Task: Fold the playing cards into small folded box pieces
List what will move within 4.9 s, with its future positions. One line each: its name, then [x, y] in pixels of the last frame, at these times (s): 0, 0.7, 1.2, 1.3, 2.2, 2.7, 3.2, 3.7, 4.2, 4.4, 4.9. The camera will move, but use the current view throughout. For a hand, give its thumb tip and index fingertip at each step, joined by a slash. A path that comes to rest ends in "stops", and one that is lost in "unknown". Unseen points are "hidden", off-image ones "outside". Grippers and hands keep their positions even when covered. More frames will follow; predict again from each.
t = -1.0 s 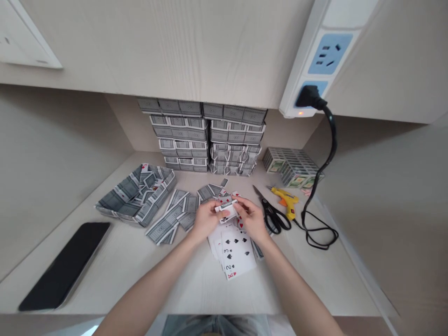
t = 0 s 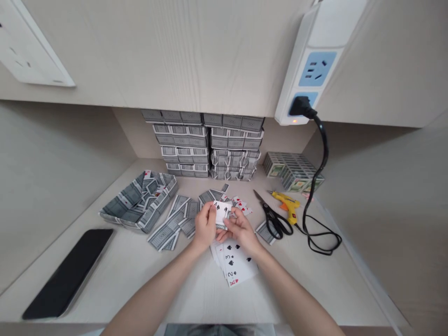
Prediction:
folded playing card box piece: [223, 214] [225, 219] [224, 222] [224, 223] [224, 228] [227, 227] [227, 225] [228, 224] [230, 217] [230, 209] [227, 212]
left hand: [214, 207]/[218, 209] [221, 209]/[223, 209] [222, 211]/[223, 213] [220, 211]/[223, 212] [220, 215]/[225, 219] [228, 215]/[230, 220] [228, 212]/[231, 213] [229, 216]/[229, 222] [225, 210]/[229, 213] [224, 208]/[224, 200] [218, 212]/[222, 198]
right hand: [224, 220]/[226, 214] [231, 214]/[231, 213] [231, 216]/[232, 218] [231, 217]/[232, 217] [230, 216]/[221, 225] [228, 218]/[221, 223] [228, 219]/[221, 219] [227, 220]/[224, 225] [223, 220]/[225, 217] [229, 214]/[231, 214] [230, 215]/[231, 218]

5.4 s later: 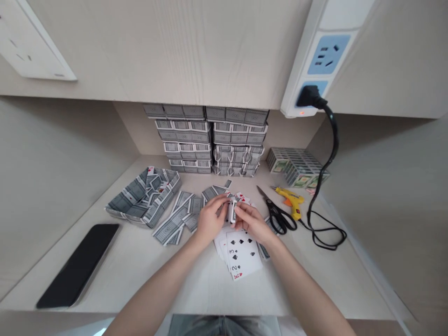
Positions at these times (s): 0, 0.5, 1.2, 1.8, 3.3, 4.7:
left hand: [226, 206]/[232, 200] [218, 200]/[219, 197] [218, 200]/[221, 192] [237, 215]/[235, 210] [233, 220]/[232, 220] [237, 220]/[235, 223]
right hand: [236, 209]/[230, 207] [243, 202]/[237, 201] [243, 201]/[234, 201] [247, 200]/[243, 195] [240, 203]/[237, 201] [237, 207]/[234, 201]

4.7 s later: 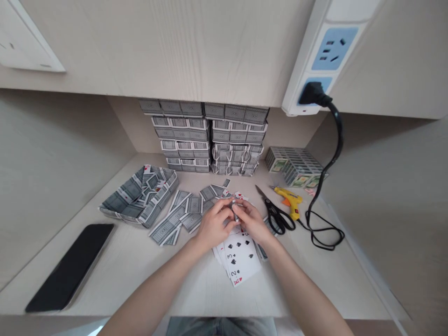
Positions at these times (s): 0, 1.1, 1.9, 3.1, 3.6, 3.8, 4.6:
folded playing card box piece: [234, 211] [233, 200] [231, 204] [232, 203] [233, 203] [233, 204] [197, 194]
left hand: [236, 220]/[233, 223] [231, 208]/[226, 192] [226, 214]/[230, 196] [229, 214]/[231, 195] [232, 214]/[232, 195] [235, 216]/[233, 196] [213, 199]/[209, 187]
right hand: [236, 207]/[233, 201] [239, 206]/[242, 191] [238, 205]/[237, 202] [233, 212]/[231, 199] [238, 208]/[232, 199] [239, 207]/[235, 201] [244, 204]/[242, 203]

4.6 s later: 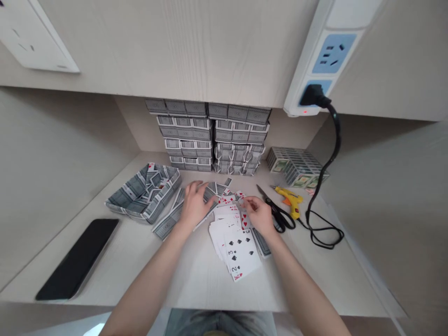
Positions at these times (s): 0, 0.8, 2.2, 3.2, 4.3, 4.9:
two of spades card: [244, 261] [231, 224] [228, 225] [218, 202] [230, 204] [232, 205]
three of spades card: [239, 246] [234, 215] [241, 195] [240, 195] [236, 202] [236, 204]
left hand: [214, 197]/[210, 185] [238, 229]/[233, 207] [240, 244]/[239, 206] [216, 195]/[208, 182] [227, 203]/[224, 193] [229, 202]/[227, 200]
right hand: [245, 203]/[243, 202] [246, 202]/[244, 201] [246, 198]/[250, 201] [245, 199]/[247, 201] [239, 204]/[238, 206] [237, 205]/[237, 209]

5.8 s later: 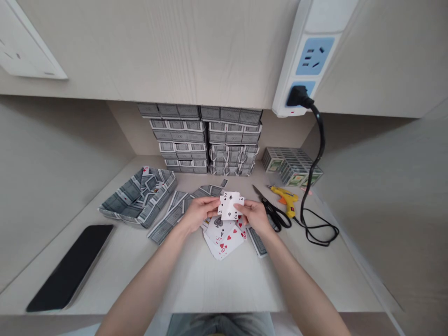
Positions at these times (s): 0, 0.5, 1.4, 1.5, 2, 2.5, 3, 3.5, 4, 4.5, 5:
left hand: [222, 203]/[223, 200] [226, 206]/[226, 205] [221, 203]/[218, 216] [220, 202]/[217, 216] [226, 208]/[224, 217] [225, 207]/[222, 216] [222, 203]/[221, 214] [231, 213]/[229, 212] [222, 205]/[221, 213] [225, 206]/[222, 215] [228, 204]/[228, 214]
right hand: [235, 205]/[236, 210] [232, 206]/[232, 213] [229, 210]/[232, 215] [231, 208]/[233, 216] [233, 209]/[234, 220] unknown

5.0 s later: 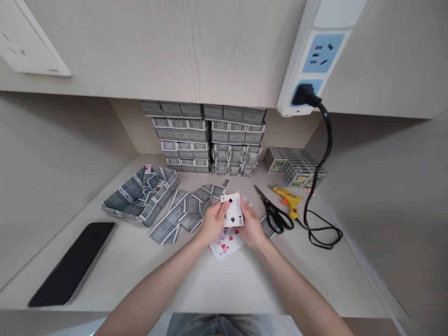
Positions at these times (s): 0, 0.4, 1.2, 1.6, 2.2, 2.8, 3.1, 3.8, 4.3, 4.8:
two of spades card: [232, 211] [232, 212] [231, 212] [231, 213] [230, 212] [230, 211] [230, 213] [229, 218] stops
three of spades card: [232, 211] [232, 212] [231, 212] [231, 213] [230, 212] [230, 211] [230, 213] [229, 218] stops
left hand: [230, 204]/[230, 214] [230, 207]/[229, 218] [224, 205]/[226, 200] [223, 204]/[226, 201] [223, 204]/[227, 196] [223, 204]/[225, 193] [222, 204]/[226, 199] [221, 205]/[225, 206] [222, 209]/[229, 211] [225, 206]/[230, 204]
right hand: [241, 200]/[228, 206] [238, 207]/[233, 208] [239, 205]/[232, 199] [238, 206]/[232, 197] [238, 206]/[233, 194] [237, 206]/[233, 194] [237, 206]/[232, 199] [238, 207]/[237, 208] [235, 208]/[237, 213] [235, 209]/[235, 213]

